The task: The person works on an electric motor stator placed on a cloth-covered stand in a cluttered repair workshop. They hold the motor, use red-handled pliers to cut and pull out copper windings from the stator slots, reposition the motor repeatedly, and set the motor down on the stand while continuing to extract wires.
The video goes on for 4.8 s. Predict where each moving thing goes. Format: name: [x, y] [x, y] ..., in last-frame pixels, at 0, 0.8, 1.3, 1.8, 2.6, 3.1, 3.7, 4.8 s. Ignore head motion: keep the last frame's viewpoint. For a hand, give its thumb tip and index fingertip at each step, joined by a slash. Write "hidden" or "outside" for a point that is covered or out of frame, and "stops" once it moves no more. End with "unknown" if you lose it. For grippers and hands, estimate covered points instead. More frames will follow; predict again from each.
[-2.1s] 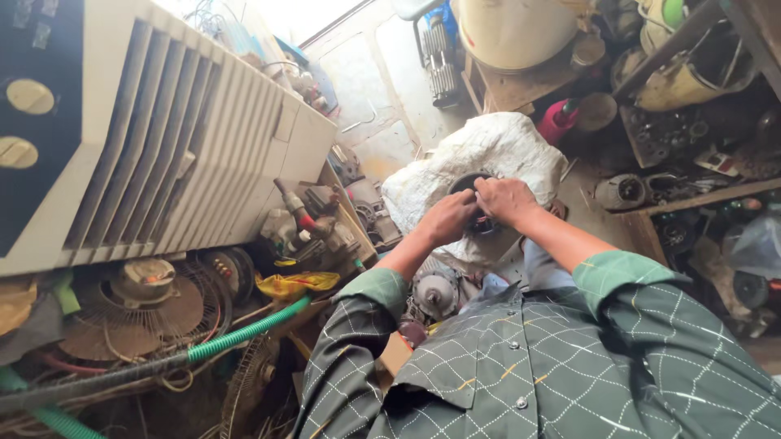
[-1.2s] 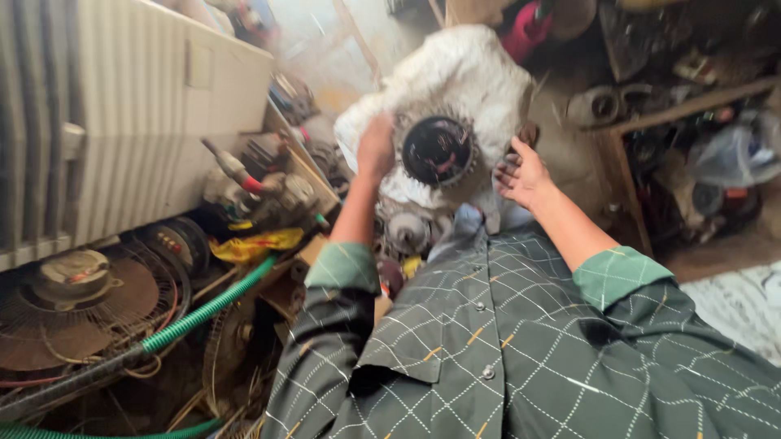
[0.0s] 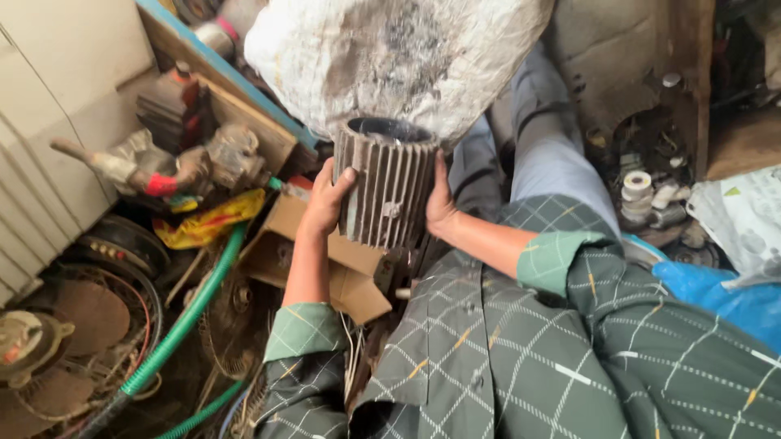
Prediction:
finned motor stator: [384, 183] [434, 72] [397, 127] [395, 135] [397, 123] [382, 106] [391, 113] [422, 118]
pliers with red and white handles: hidden hidden hidden hidden hidden outside outside [497, 96]
left hand: [351, 171]/[352, 157] [328, 76]/[359, 27] [434, 176]/[314, 114] [411, 163]/[319, 121] [399, 122]/[324, 100] [373, 106]/[351, 100] [390, 112]/[352, 101] [382, 101]/[367, 81]
right hand: [440, 153]/[398, 159] [479, 101]/[484, 63] [434, 181]/[460, 104] [435, 182]/[454, 101] [672, 185]/[702, 165] outside outside [540, 143]/[529, 94]

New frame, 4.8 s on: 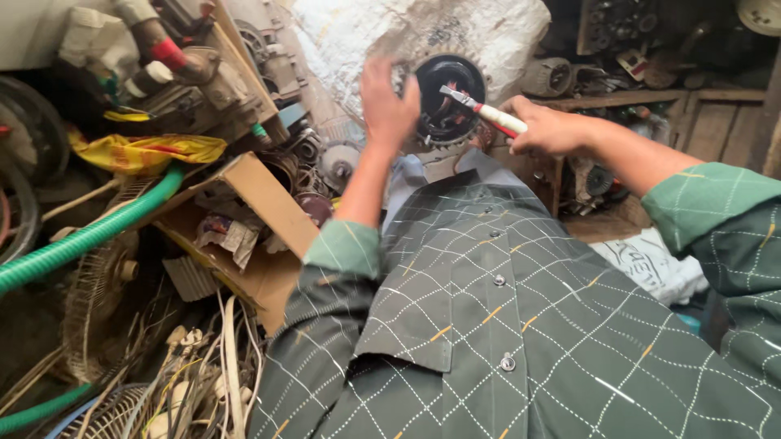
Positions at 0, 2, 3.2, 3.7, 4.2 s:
finned motor stator: [445, 98] [455, 112] [443, 91] [440, 107] [456, 106]
pliers with red and white handles: [486, 111] [500, 147] [505, 156] [492, 124] [436, 110]
left hand: [414, 78]/[405, 60] [438, 68]/[430, 80] [473, 104]/[453, 118] [406, 79]/[421, 104] [401, 84]/[404, 118]
right hand: [511, 147]/[503, 118] [528, 161]/[520, 139] [532, 180]/[495, 159] [500, 162]/[490, 132] [445, 132]/[452, 118]

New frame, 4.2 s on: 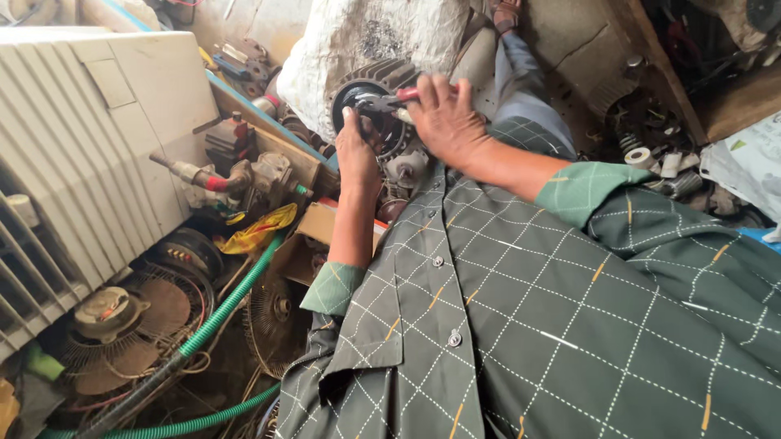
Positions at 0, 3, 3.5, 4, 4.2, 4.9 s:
pliers with red and white handles: [397, 102] hidden [384, 73] [392, 39] [395, 26] [363, 117]
bundle of copper wire: hidden [352, 182] [344, 187] [332, 181] [320, 183] [257, 165]
left hand: [345, 108]/[364, 132] [367, 204]/[385, 214] [357, 203]/[375, 209] [343, 201]/[364, 204] [327, 200]/[349, 207] [276, 172]/[199, 133]

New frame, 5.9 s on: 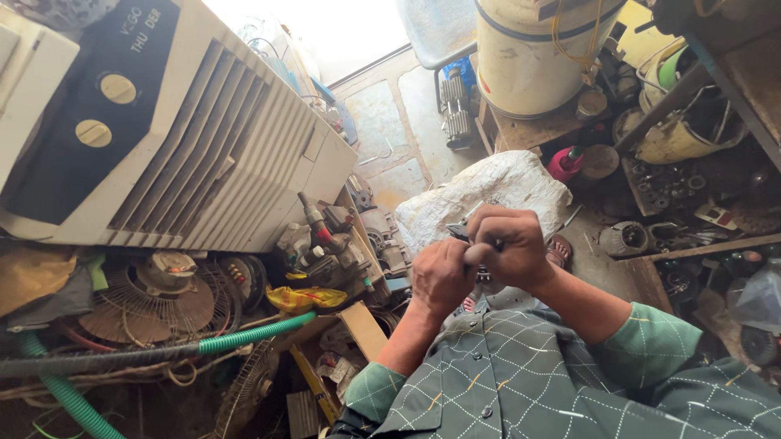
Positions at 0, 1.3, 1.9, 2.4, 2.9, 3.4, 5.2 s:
pliers with red and white handles: hidden [500, 245] [469, 238] stops
bundle of copper wire: [473, 238] hidden [544, 254] [728, 291] outside outside hidden
left hand: [477, 255]/[465, 253] [515, 263]/[485, 217] [517, 239]/[528, 218] [612, 226]/[680, 237] [590, 243]/[583, 238] [474, 266]/[476, 265] [421, 250]/[420, 251]
right hand: [465, 258]/[486, 251] [515, 247]/[526, 244] [559, 276]/[542, 232] [766, 292]/[694, 288] outside outside [734, 232]/[746, 215]

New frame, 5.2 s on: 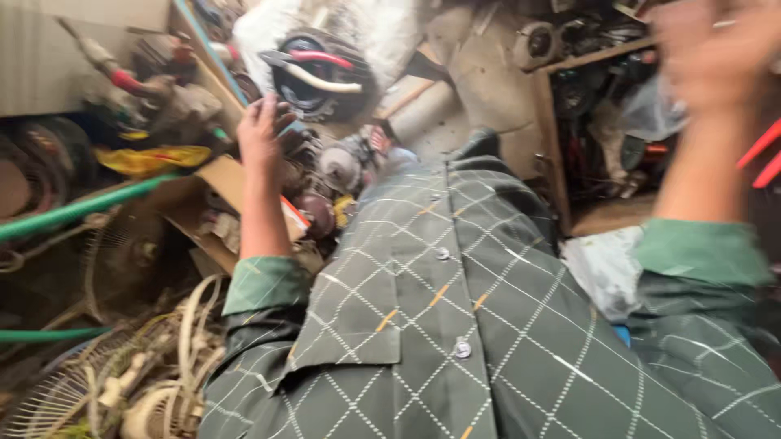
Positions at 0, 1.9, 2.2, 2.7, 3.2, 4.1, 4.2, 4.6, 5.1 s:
finned motor stator: [320, 76] [328, 85] [285, 87] [281, 100] [287, 117] [352, 57] [357, 62] [357, 62] [365, 71]
left hand: [264, 97]/[270, 97] [358, 97]/[333, 113] [256, 102]/[266, 95] [244, 88]/[264, 113] [239, 136]/[270, 132] [348, 135]/[359, 139] [335, 140]/[345, 143] [346, 95]/[333, 83] [371, 92]/[354, 74]
right hand: [592, 51]/[610, 26] [624, 141]/[644, 129] [463, 124]/[473, 115] [294, 114]/[310, 106] [295, 139]/[320, 115] [367, 84]/[363, 81] [368, 88]/[360, 83] [393, 125]/[380, 121] [379, 92]/[386, 86]

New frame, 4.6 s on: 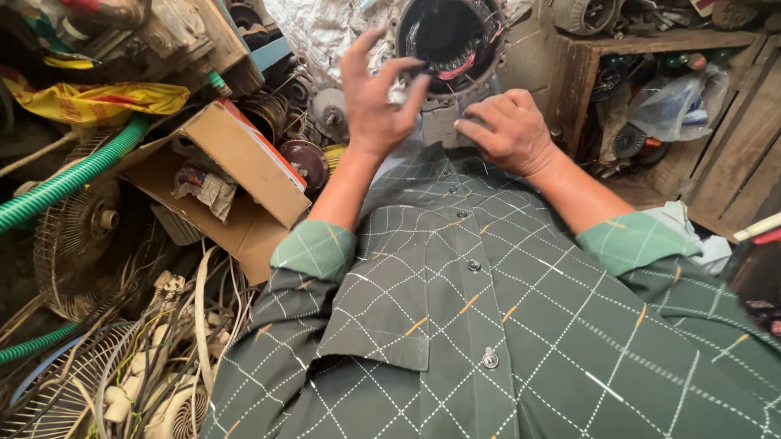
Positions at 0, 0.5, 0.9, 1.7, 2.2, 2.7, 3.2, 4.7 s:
finned motor stator: [449, 43] [455, 57] [448, 71] [441, 46] [438, 31] [424, 22] [424, 18] [432, 13]
left hand: [422, 82]/[411, 64] [449, 79]/[434, 51] [455, 78]/[438, 64] unknown
right hand: [471, 129]/[458, 123] [465, 86]/[477, 81] [474, 80]/[486, 86] unknown

